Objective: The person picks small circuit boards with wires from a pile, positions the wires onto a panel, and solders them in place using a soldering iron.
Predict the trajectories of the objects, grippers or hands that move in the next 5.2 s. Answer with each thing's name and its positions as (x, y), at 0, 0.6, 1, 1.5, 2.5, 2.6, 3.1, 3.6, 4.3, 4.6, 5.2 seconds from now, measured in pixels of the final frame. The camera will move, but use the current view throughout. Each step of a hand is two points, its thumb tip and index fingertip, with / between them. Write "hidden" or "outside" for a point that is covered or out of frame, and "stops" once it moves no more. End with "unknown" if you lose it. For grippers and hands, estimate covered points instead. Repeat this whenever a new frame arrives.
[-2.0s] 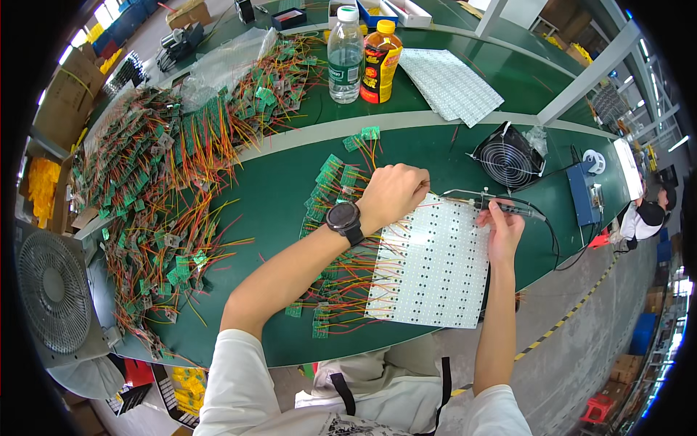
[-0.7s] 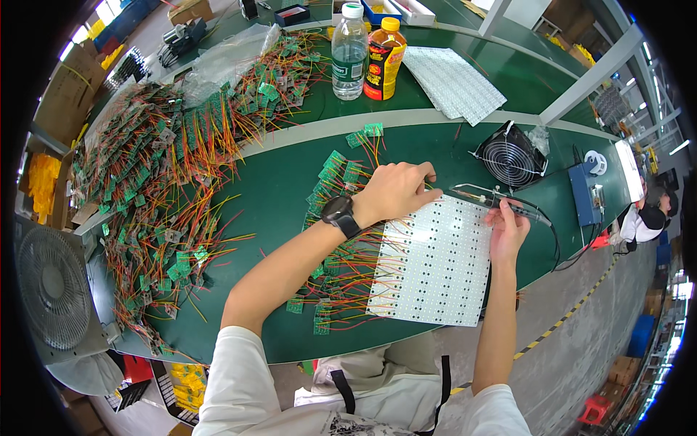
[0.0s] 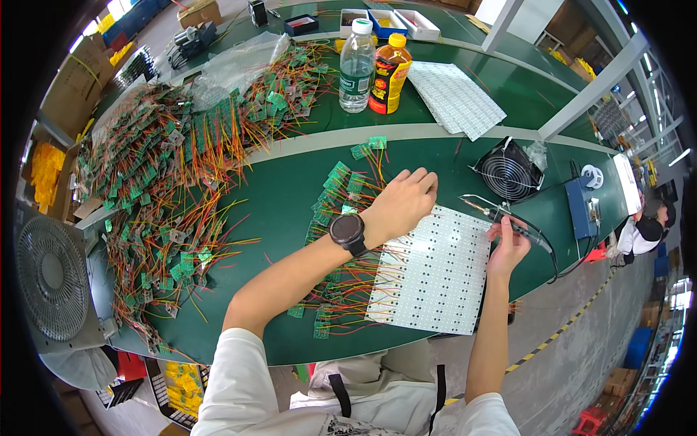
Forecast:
soldering iron: (507, 220) (504, 221) (500, 220) (495, 220) stops
small green circuit board with wires: hidden hidden hidden hidden hidden hidden hidden hidden (187, 261) (179, 262) (277, 301)
right hand: (506, 218)/(505, 214) (503, 217)/(502, 213) (499, 217)/(497, 213) (492, 218)/(489, 213) (489, 218)/(487, 213) (489, 218)/(487, 213) (498, 217)/(495, 212) (495, 216)/(493, 214) stops

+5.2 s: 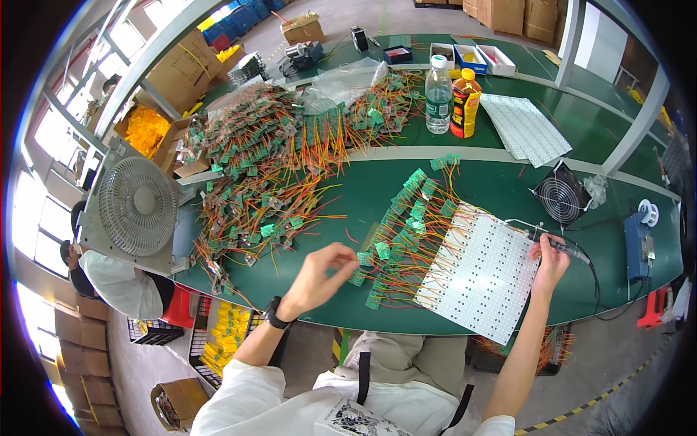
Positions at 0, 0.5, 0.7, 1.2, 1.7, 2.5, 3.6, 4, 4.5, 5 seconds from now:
small green circuit board with wires: (345, 265) (480, 257) (493, 229) (493, 217) hidden hidden hidden hidden hidden hidden
left hand: (353, 265)/(353, 256) (484, 257)/(482, 253) (494, 233)/(491, 234) (496, 212)/(492, 215) (486, 222)/(484, 223) (484, 219)/(483, 219) (483, 219)/(482, 219) (486, 219)/(482, 218) (480, 248)/(476, 237) (490, 231)/(487, 225)

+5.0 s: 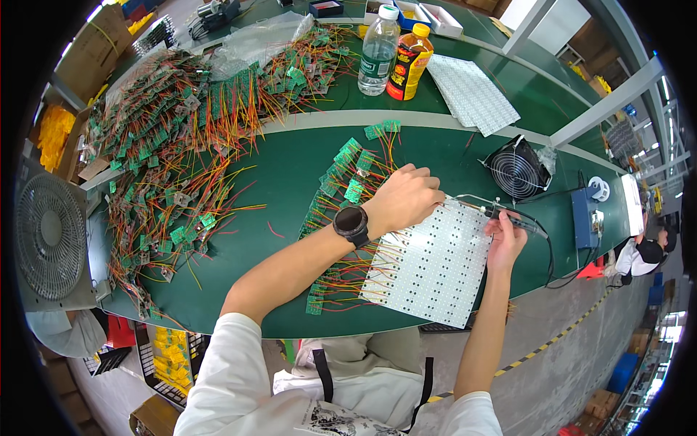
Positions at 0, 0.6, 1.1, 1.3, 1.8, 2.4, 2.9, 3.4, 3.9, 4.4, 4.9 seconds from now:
left hand: (438, 208)/(434, 201) (433, 205)/(432, 201) (429, 203)/(427, 200) (429, 203)/(426, 201) (429, 204)/(427, 200) (429, 203)/(427, 201) (428, 200)/(436, 180) (205, 221)/(200, 220) (214, 208)/(201, 204) (225, 217)/(215, 208) (205, 213)/(206, 204)

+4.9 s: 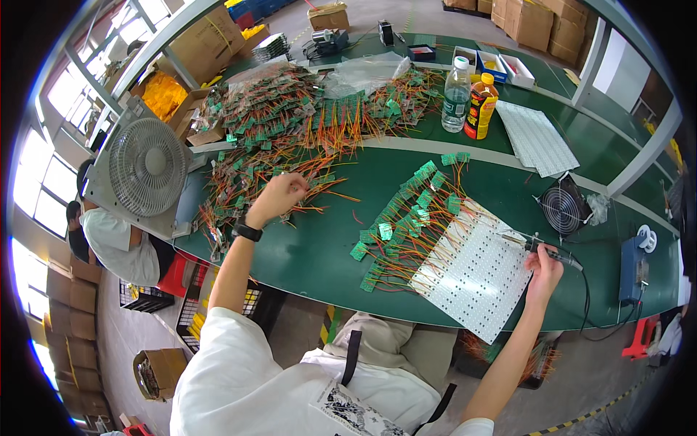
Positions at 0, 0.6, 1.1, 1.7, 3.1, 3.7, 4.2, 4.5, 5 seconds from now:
small green circuit board with wires: (297, 186) (327, 196) (378, 189) hidden hidden hidden hidden hidden hidden
left hand: (304, 192)/(305, 187) (332, 180)/(341, 183) (392, 187)/(389, 187) (485, 228)/(478, 228) stops

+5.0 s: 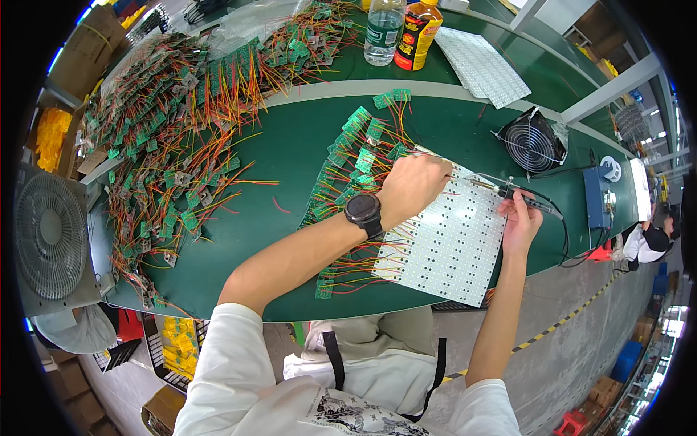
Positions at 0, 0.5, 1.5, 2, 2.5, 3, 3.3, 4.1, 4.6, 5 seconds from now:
small green circuit board with wires: hidden hidden hidden hidden hidden hidden hidden hidden (198, 183) (180, 195)
left hand: (446, 177)/(440, 176) (455, 193)/(445, 182) (442, 185)/(440, 182) (441, 185)/(438, 182) (441, 184)/(438, 182) (441, 184)/(438, 182) (440, 182)/(439, 177) (205, 191)/(200, 187) (213, 179)/(203, 174) (197, 182)/(196, 180)

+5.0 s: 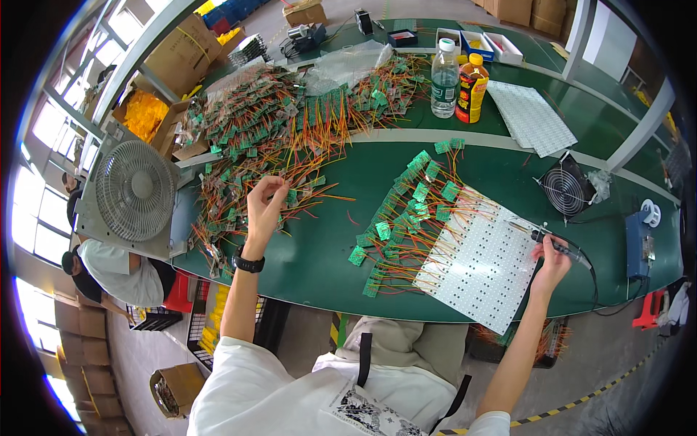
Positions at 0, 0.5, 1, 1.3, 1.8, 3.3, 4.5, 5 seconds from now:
small green circuit board with wires: (272, 193) (355, 209) (455, 211) hidden hidden hidden hidden hidden
left hand: (288, 186)/(287, 186) (361, 205)/(362, 201) (470, 210)/(475, 207) (476, 223)/(473, 221) (481, 225)/(477, 224) (480, 222)/(476, 222) (474, 231)/(480, 225) (472, 236)/(477, 232)

